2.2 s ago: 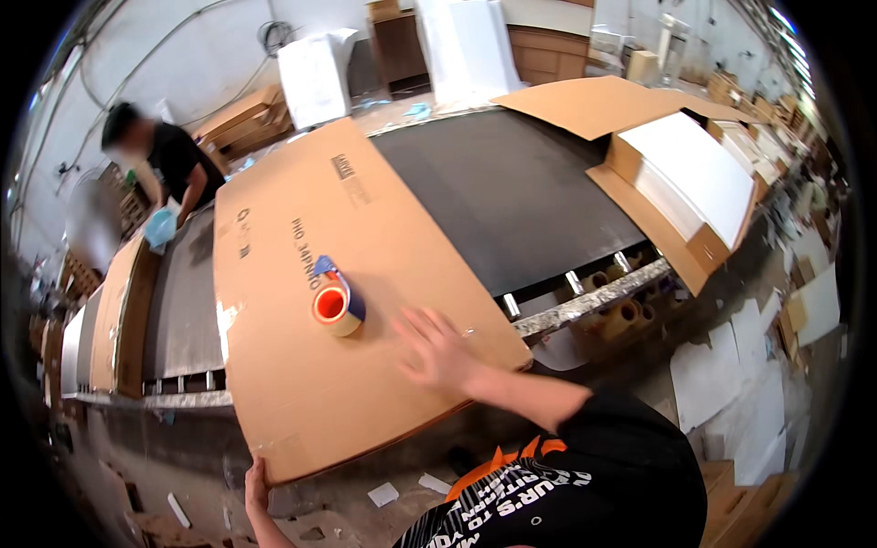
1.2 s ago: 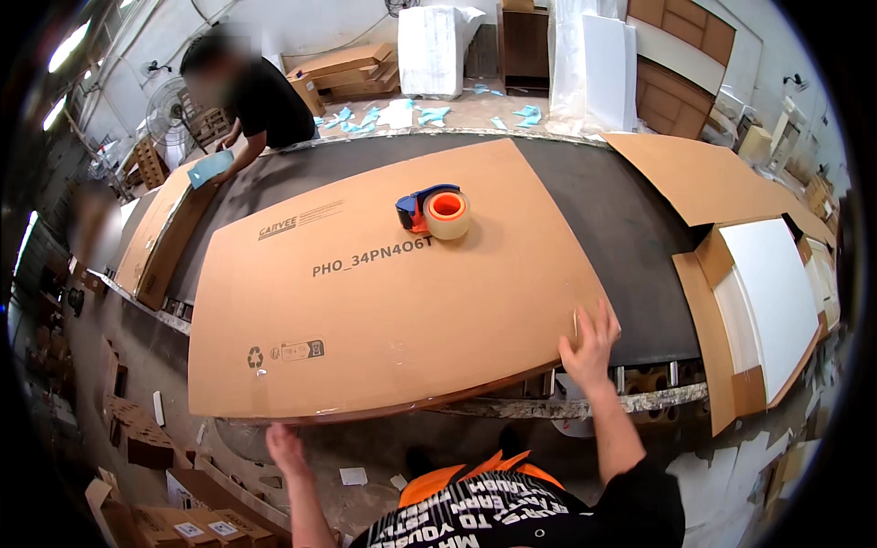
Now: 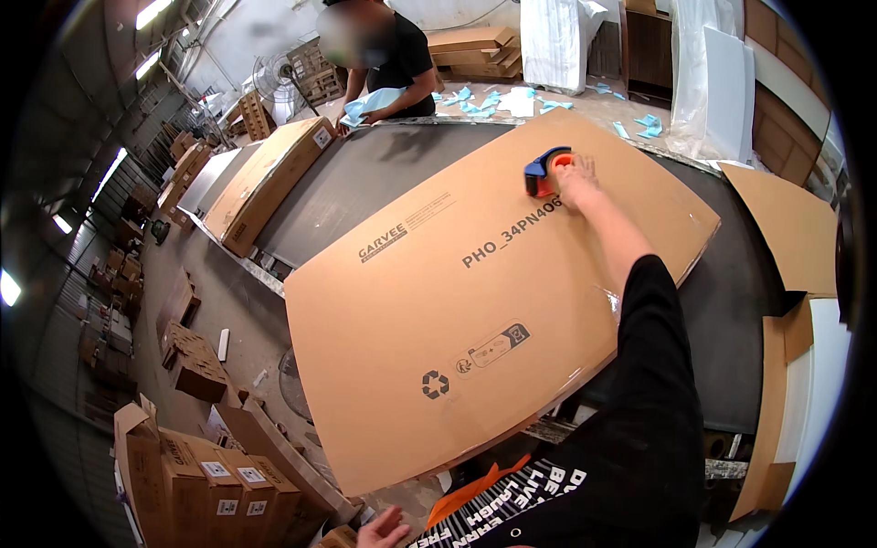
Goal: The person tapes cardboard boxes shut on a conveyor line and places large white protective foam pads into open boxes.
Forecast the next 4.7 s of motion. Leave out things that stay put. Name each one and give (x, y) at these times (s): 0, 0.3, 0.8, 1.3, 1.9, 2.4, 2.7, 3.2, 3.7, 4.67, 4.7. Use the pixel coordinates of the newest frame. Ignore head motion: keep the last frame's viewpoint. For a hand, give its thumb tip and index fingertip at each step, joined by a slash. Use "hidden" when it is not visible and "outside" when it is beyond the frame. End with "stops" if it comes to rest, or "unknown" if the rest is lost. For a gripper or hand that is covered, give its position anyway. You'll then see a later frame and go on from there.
large printed cardboard box: (486, 288) (486, 288) (489, 310) (490, 309) (469, 337) (499, 326) (487, 332) (460, 295) (467, 290) (449, 321) (449, 324)
blue and orange tape dispenser: (552, 171) (532, 233) (509, 248) (509, 248) (509, 248) (509, 248) (509, 248) (509, 248) (563, 320) (491, 512) (486, 516)
left hand: (392, 522)/(383, 504) (314, 411)/(307, 392) (357, 242)/(347, 235) (341, 253)/(329, 260) (352, 398)/(328, 355) (441, 429)/(459, 395) (448, 434)/(463, 393) (486, 458)/(511, 433) (481, 458)/(509, 438) (477, 439)/(498, 415) (477, 437)/(498, 413)
right hand: (561, 194)/(559, 176) (527, 270)/(538, 252) (517, 401)/(566, 414) (527, 393)/(584, 398) (530, 488)/(557, 421) (537, 461)/(555, 448) (569, 484)/(565, 479) (533, 258)/(520, 225) (571, 331)/(586, 309) (507, 526)/(525, 495) (503, 532)/(521, 502)

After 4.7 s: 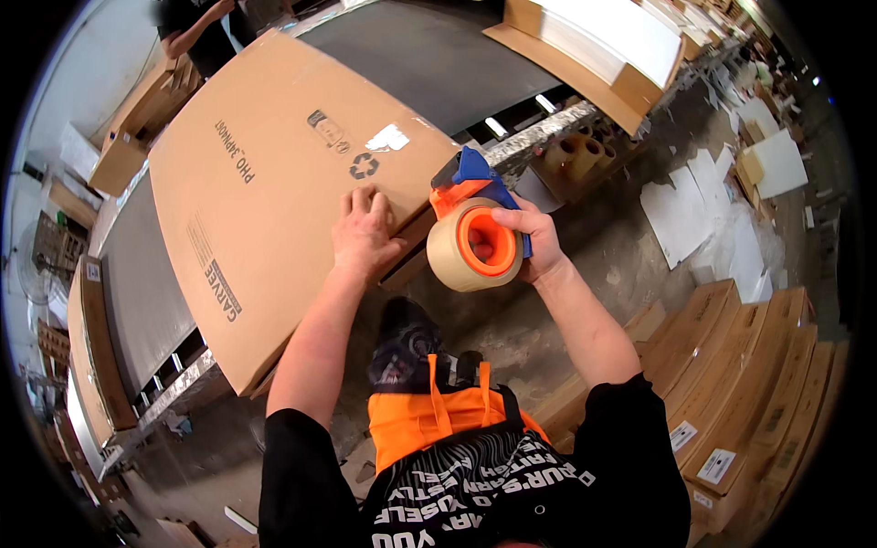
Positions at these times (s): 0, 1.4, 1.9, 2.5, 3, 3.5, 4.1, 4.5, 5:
large printed cardboard box: (281, 189) (283, 196) (269, 210) (270, 222) (255, 214) (255, 214) (255, 214) (255, 214) (259, 226)
blue and orange tape dispenser: (473, 227) (497, 308) (423, 149) (478, 298) (498, 354) (477, 369) (231, 376) (317, 340) (443, 284)
left hand: (397, 243)/(384, 205) (366, 190)/(359, 167) (395, 238)/(366, 193) (382, 236)/(376, 181) (378, 237)/(387, 158) (269, 358)/(233, 315) (251, 383)/(220, 358) (246, 384)/(216, 363) (187, 374)/(182, 360)
right hand: (497, 210)/(473, 192) (522, 291)/(479, 295) (433, 157)/(430, 110) (443, 247)/(445, 234) (505, 364)/(500, 349) (475, 367)/(475, 343) (222, 373)/(226, 352) (288, 412)/(289, 396) (455, 297)/(444, 254)

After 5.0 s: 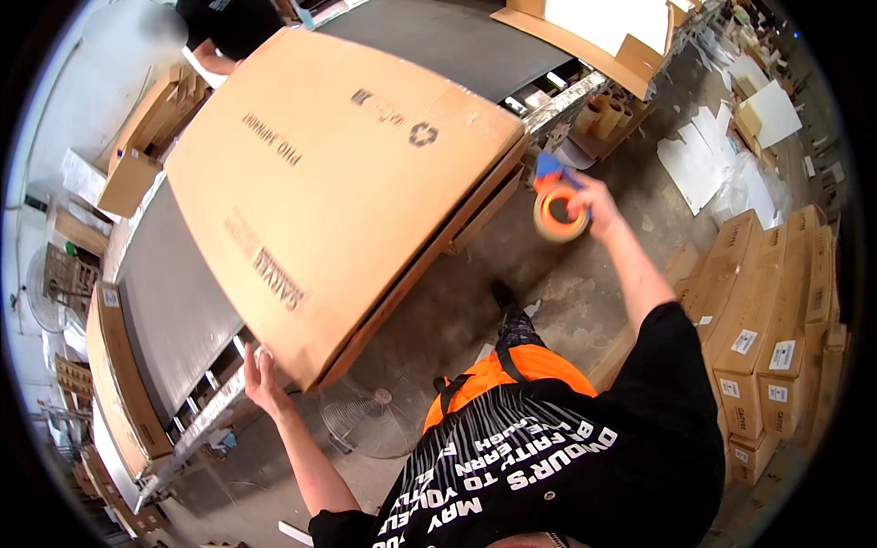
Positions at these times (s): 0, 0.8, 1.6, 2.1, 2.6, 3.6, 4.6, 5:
large printed cardboard box: (336, 185) (341, 179) (333, 184) (333, 184) (333, 184) (333, 184) (322, 197) (342, 171)
blue and orange tape dispenser: (558, 200) (533, 132) (471, 242) (388, 424) (340, 401) (430, 358) (584, 341) (580, 258)
left hand: (267, 351)/(254, 340) (305, 345)/(302, 333) (501, 130)/(491, 128) (414, 328)/(414, 316) (360, 361)/(397, 338) (366, 374)/(387, 332) (441, 183)/(458, 135) (447, 222)/(455, 184)
right hand: (572, 208)/(552, 176) (548, 132)/(530, 119) (484, 248)/(478, 212) (398, 435)/(399, 391) (340, 404)/(339, 381) (431, 379)/(427, 344) (581, 350)/(594, 323) (587, 267)/(586, 240)

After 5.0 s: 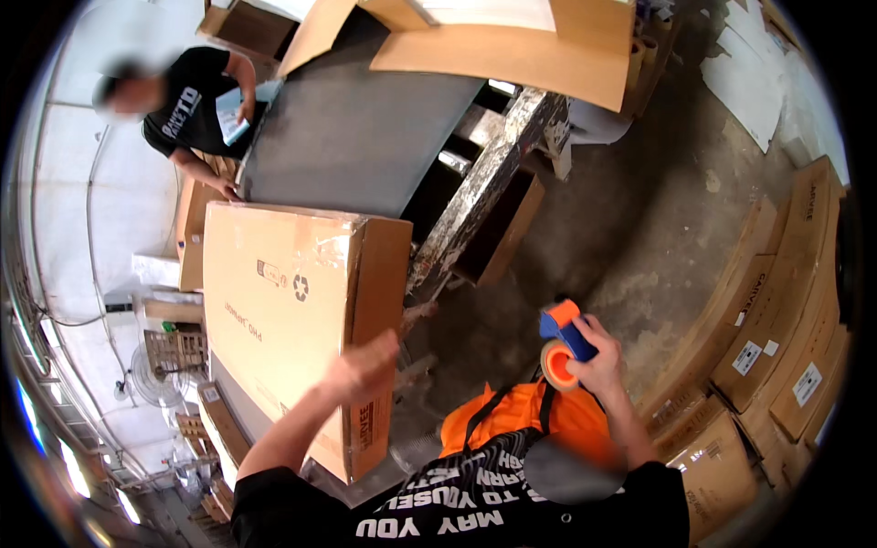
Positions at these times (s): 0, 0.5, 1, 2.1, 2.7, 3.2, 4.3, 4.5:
large printed cardboard box: (295, 322) (294, 314) (282, 310) (282, 310) (254, 354) (248, 348) (232, 267) (232, 267)
blue and orange tape dispenser: (563, 347) (519, 317) (448, 337) (415, 435) (363, 359) (329, 384) (727, 308) (755, 253)
left hand: (386, 355)/(383, 314) (418, 308)/(395, 287) (429, 349)/(373, 294) (401, 342)/(396, 333) (339, 431)/(320, 427) (302, 435)/(297, 431) (595, 133)/(581, 97) (627, 66)/(606, 31)
right hand: (572, 358)/(576, 317) (533, 323)/(521, 283) (456, 331)/(428, 322) (442, 428)/(425, 424) (381, 363)/(355, 332) (338, 391)/(323, 345) (721, 330)/(721, 297) (754, 274)/(749, 238)

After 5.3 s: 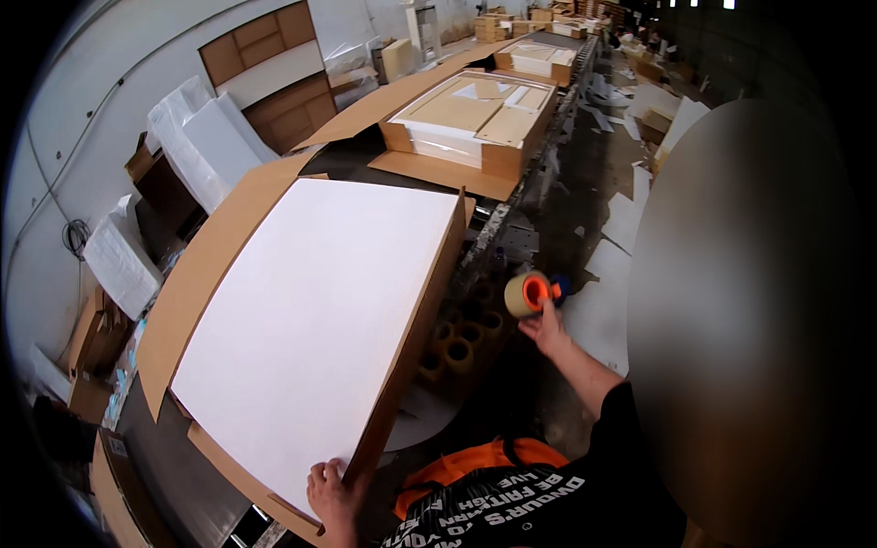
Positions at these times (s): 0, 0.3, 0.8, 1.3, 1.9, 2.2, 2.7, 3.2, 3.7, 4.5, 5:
blue and orange tape dispenser: (533, 293) (492, 205) (471, 192) stops
large printed cardboard box: (302, 336) (317, 323) (324, 327) (317, 333) (288, 377) (295, 391) (301, 369) (301, 369) (308, 394) (272, 347) (284, 366)
large white foam pad: (312, 329) (328, 316) (323, 322) (322, 337) (288, 378) (293, 391) (292, 373) stops
left hand: (360, 476)/(339, 467) (363, 459)/(343, 461) (342, 478)/(334, 488) (317, 515)/(323, 525) (335, 519)/(286, 495) (340, 524)/(286, 485) (375, 506)/(312, 465) (402, 447)/(346, 407) (402, 444)/(356, 415) (386, 442)/(333, 407) (331, 455)/(283, 423)
right hand: (539, 297)/(531, 300) (495, 206)/(501, 208) (432, 203)/(428, 205) (448, 241)/(437, 256) (450, 304)/(435, 271) (430, 318)/(413, 277) (414, 355)/(394, 310) (400, 343)/(382, 311) (318, 169)/(329, 177) (363, 232)/(365, 230) (396, 383)/(378, 359)

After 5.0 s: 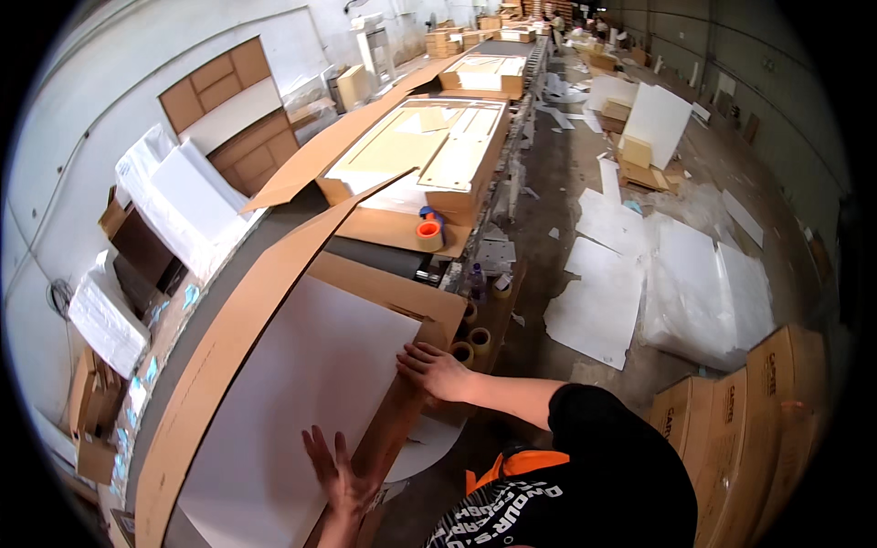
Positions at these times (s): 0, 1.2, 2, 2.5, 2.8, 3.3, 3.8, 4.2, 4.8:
blue and orange tape dispenser: (429, 230) (429, 230) (429, 230) (429, 230) (429, 230) (426, 259) (362, 365) (497, 438) (445, 421)
large printed cardboard box: (302, 390) (295, 420) (325, 445) (314, 450) (294, 446) (287, 454) stops
left hand: (375, 459)/(327, 434) (369, 488)/(322, 439) (205, 312)/(201, 321) (233, 338)/(218, 326) (395, 446)/(368, 401) (400, 451)/(371, 406) (395, 442)/(366, 407) (397, 441)/(370, 409) (412, 439)/(370, 410)
right hand: (420, 383)/(401, 362) (384, 392)/(382, 381) (387, 405)/(385, 399) (386, 410)/(386, 406) (390, 407)/(388, 406) (436, 263)/(429, 254) (376, 358)/(359, 342) (485, 427)/(486, 410) (469, 392)/(441, 400)

